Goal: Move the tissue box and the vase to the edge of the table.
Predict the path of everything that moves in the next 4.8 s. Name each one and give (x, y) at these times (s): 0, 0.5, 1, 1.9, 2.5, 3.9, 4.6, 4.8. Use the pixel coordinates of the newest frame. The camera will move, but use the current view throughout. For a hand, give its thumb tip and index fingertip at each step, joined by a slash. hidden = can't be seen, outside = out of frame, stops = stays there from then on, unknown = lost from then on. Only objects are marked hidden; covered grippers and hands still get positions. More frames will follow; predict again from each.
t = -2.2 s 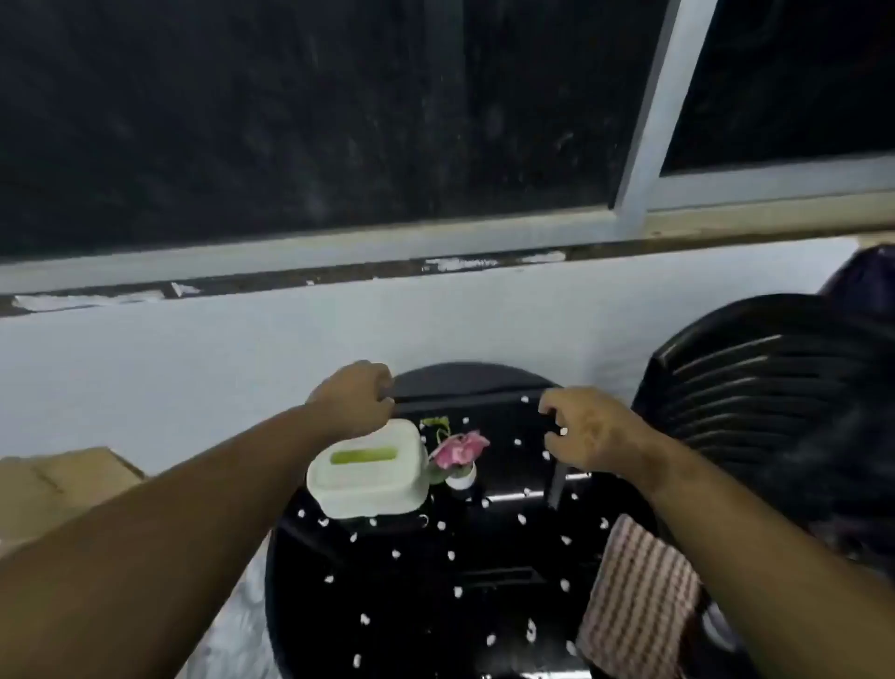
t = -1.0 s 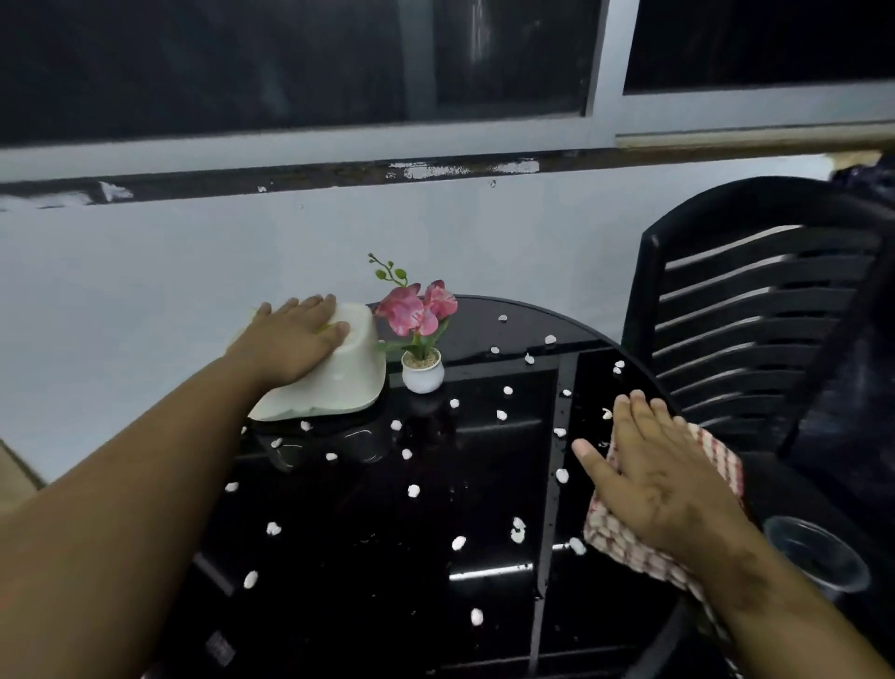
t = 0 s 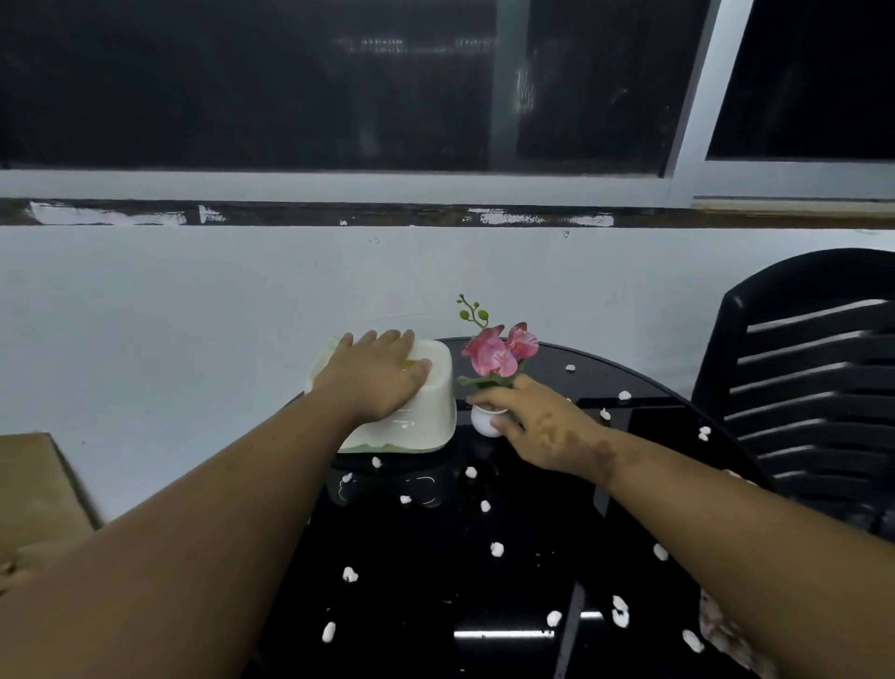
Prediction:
cream tissue box: (394, 399) (394, 399) (394, 399) (394, 399) (400, 361) (483, 317) (487, 323) (487, 323)
small white vase with pink orchid: (494, 382) (546, 321) (570, 310) (570, 319) stops
red and white striped cloth: (730, 623) (730, 623) (730, 623) (730, 623) (730, 623) hidden (764, 571) (765, 570)
left hand: (422, 358)/(409, 332) (420, 358)/(411, 332) (420, 359)/(412, 331) (404, 325)/(381, 301) (384, 370)/(353, 336) (468, 332)/(438, 324) (413, 423)/(407, 406) (408, 440)/(396, 417)
right hand: (496, 418)/(468, 398) (540, 356)/(524, 337) (569, 340)/(562, 326) (434, 404)/(455, 356) (413, 380)/(457, 334) (499, 334)/(532, 290) (694, 550)/(716, 495) (700, 547)/(734, 482)

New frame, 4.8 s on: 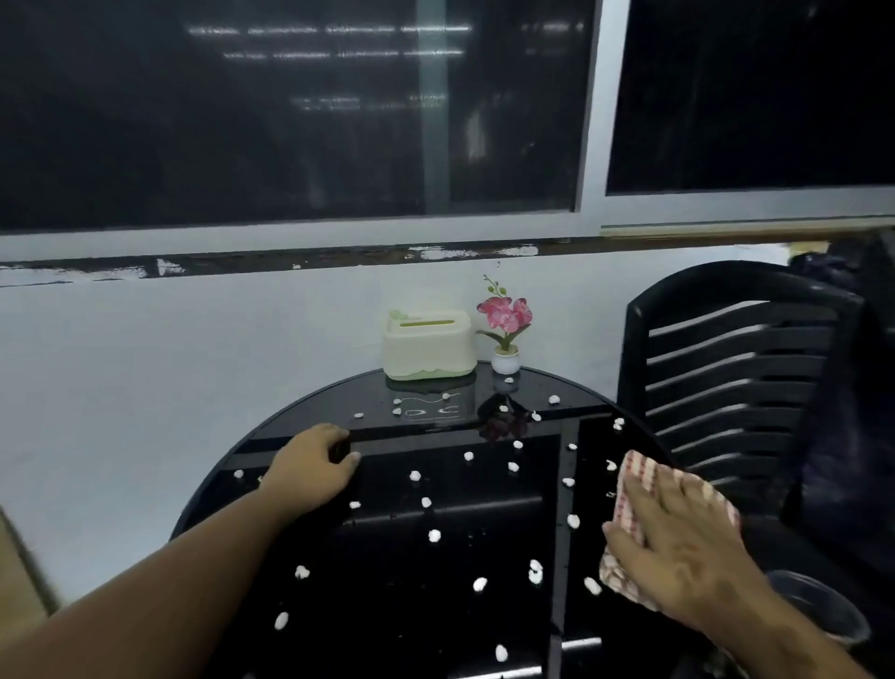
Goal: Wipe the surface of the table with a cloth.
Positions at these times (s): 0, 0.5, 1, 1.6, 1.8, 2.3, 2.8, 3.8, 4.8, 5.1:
red and white striped cloth: (668, 532) (647, 505) (670, 490) (599, 525) (645, 494) (565, 427) (576, 459) (520, 470) (462, 466) (503, 446)
bunch of small white pebbles: (454, 511) (454, 511) (454, 511) (472, 521) (471, 517) (470, 515) (467, 510) (472, 502) (454, 511) (439, 531)
left hand: (358, 454)/(349, 435) (357, 453)/(347, 445) (358, 452)/(347, 441) (357, 453)/(349, 438) (356, 453)/(350, 437) (359, 452)/(354, 435) (365, 448)/(356, 418) stops
right hand: (605, 513)/(633, 458) (589, 495)/(586, 441) (635, 478)/(639, 432) (564, 533)/(535, 475) (598, 488)/(588, 439) (528, 426)/(520, 391) (541, 462)/(525, 422) (506, 483)/(462, 451) (442, 468)/(406, 442) (476, 446)/(450, 417)

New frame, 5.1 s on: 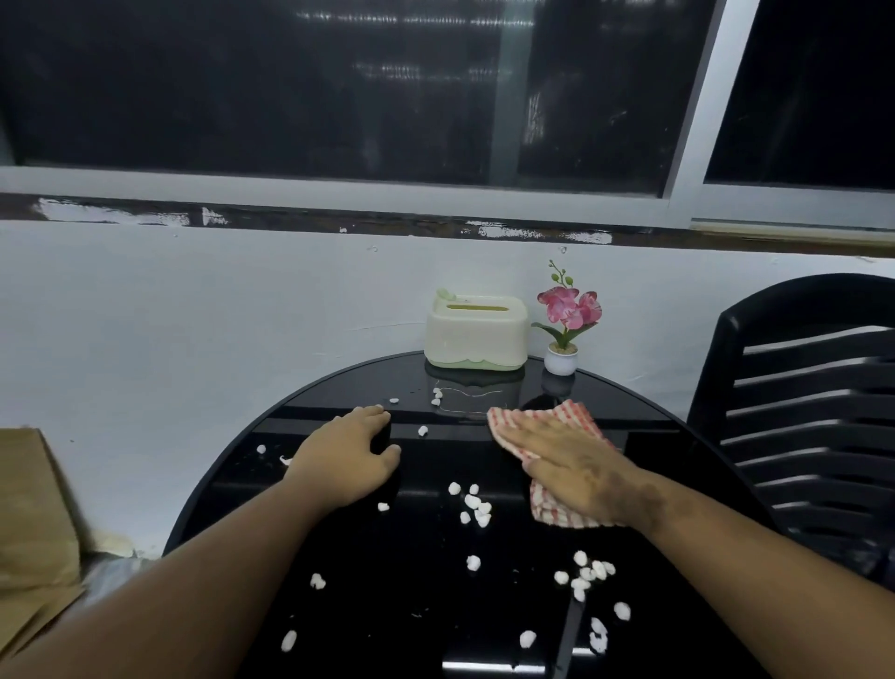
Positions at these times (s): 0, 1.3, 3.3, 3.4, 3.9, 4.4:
red and white striped cloth: (557, 462) (508, 414) hidden hidden hidden (688, 506)
right hand: (526, 457)/(498, 418) (471, 407)/(457, 378) unknown

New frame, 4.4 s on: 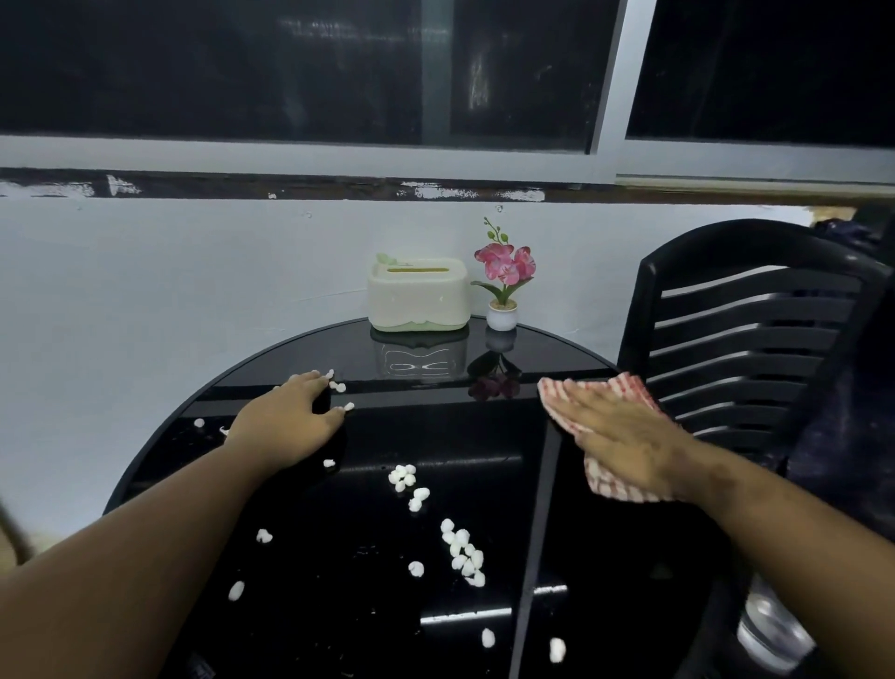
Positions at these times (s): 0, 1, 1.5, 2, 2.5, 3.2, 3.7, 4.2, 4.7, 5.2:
small white vase with pink orchid: (503, 290) (503, 290) (503, 290) (507, 286) (494, 246) (466, 219) (472, 234) (483, 260) (518, 294) (518, 294)
red and white striped cloth: (610, 433) (574, 396) (594, 395) (597, 396) (564, 378) (505, 342) (517, 377) (582, 388) stops
left hand: (345, 400)/(333, 368) (348, 393)/(336, 372) (513, 342)/(513, 314) (514, 323)/(516, 301) (491, 287)/(513, 263) (465, 261)/(490, 237) (470, 276)/(497, 252) (493, 298)/(506, 277) (522, 326)/(533, 310) (495, 324)/(506, 312)
right hand: (574, 433)/(547, 393) (542, 389)/(522, 360) (552, 381)/(546, 348) (552, 380)/(546, 347) (523, 366)/(520, 337) (471, 331)/(473, 312) (475, 367)/(471, 339) (536, 370)/(538, 341) (538, 364)/(546, 335) (538, 365)/(545, 337)

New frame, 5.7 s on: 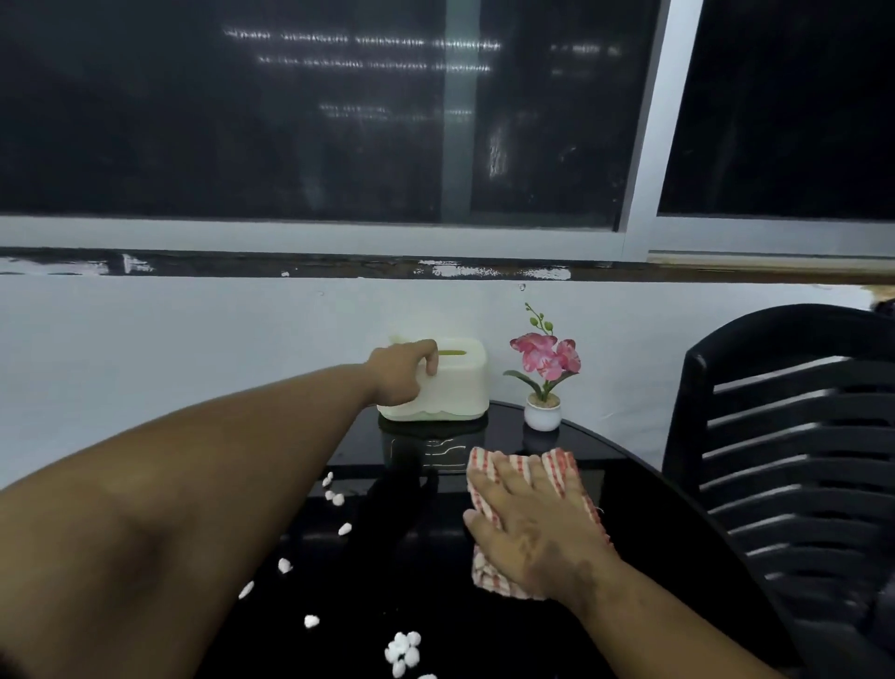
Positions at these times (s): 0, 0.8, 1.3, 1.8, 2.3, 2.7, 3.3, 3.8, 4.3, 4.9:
cream tissue box: (435, 381) (405, 329) (389, 330) (406, 329) (402, 329) (410, 334) (426, 358) (447, 392) stops
red and white striped cloth: (533, 519) (451, 427) (320, 491) (387, 474) (467, 426) (327, 481) (492, 492) (559, 546) (556, 544) (446, 524)
bunch of small white pebbles: (378, 623) (378, 623) (341, 608) (351, 638) stops
left hand: (406, 382)/(428, 374) (377, 328)/(393, 309) (360, 327)/(377, 307) (373, 327)/(392, 310) (371, 331)/(385, 312) (374, 335)/(393, 317) (386, 356)/(406, 347) (408, 388)/(432, 384) (378, 433)/(386, 417) (211, 616)/(225, 565)
right hand: (468, 508)/(472, 454) (407, 417)/(419, 389) (299, 492)/(249, 473) (353, 469)/(333, 434) (432, 411)/(443, 391) (283, 484)/(269, 448) (448, 485)/(437, 444) (504, 534)/(484, 481) (502, 534)/(484, 484) (403, 521)/(381, 482)

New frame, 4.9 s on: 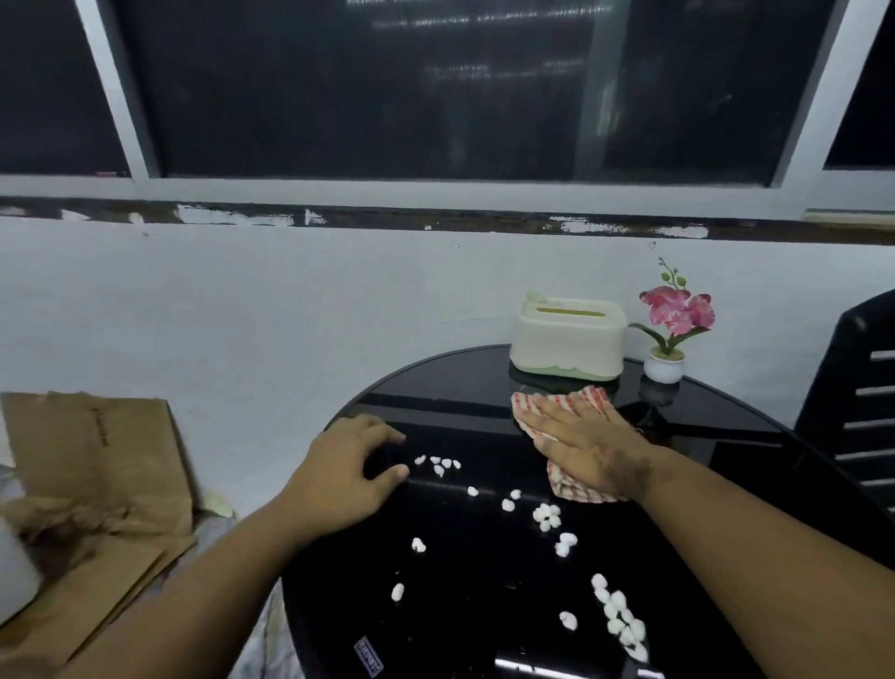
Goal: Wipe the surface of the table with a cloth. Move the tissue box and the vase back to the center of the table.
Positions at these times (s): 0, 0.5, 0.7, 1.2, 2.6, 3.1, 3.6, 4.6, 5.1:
red and white striped cloth: (575, 441) (462, 396) (452, 382) (433, 385) (441, 379) (384, 400) (378, 442) (420, 422) (476, 487)
bunch of small white pebbles: (531, 529) (531, 529) (531, 529) (531, 529) (531, 529) (531, 529) (520, 529) (531, 545) (531, 549)
left hand: (408, 466)/(405, 440) (407, 470)/(408, 439) (408, 470)/(408, 438) (407, 465)/(406, 439) (457, 377)/(474, 361) (399, 400)/(424, 376) (412, 440)/(429, 407) (451, 421)/(471, 396) (511, 501)/(547, 472)
right hand: (538, 433)/(517, 401) (429, 395)/(417, 370) (413, 376)/(413, 355) (424, 358)/(428, 371) (525, 413)/(530, 399) (523, 414)/(531, 401) (525, 414)/(532, 401) (526, 413)/(533, 399) (544, 408)/(533, 397)

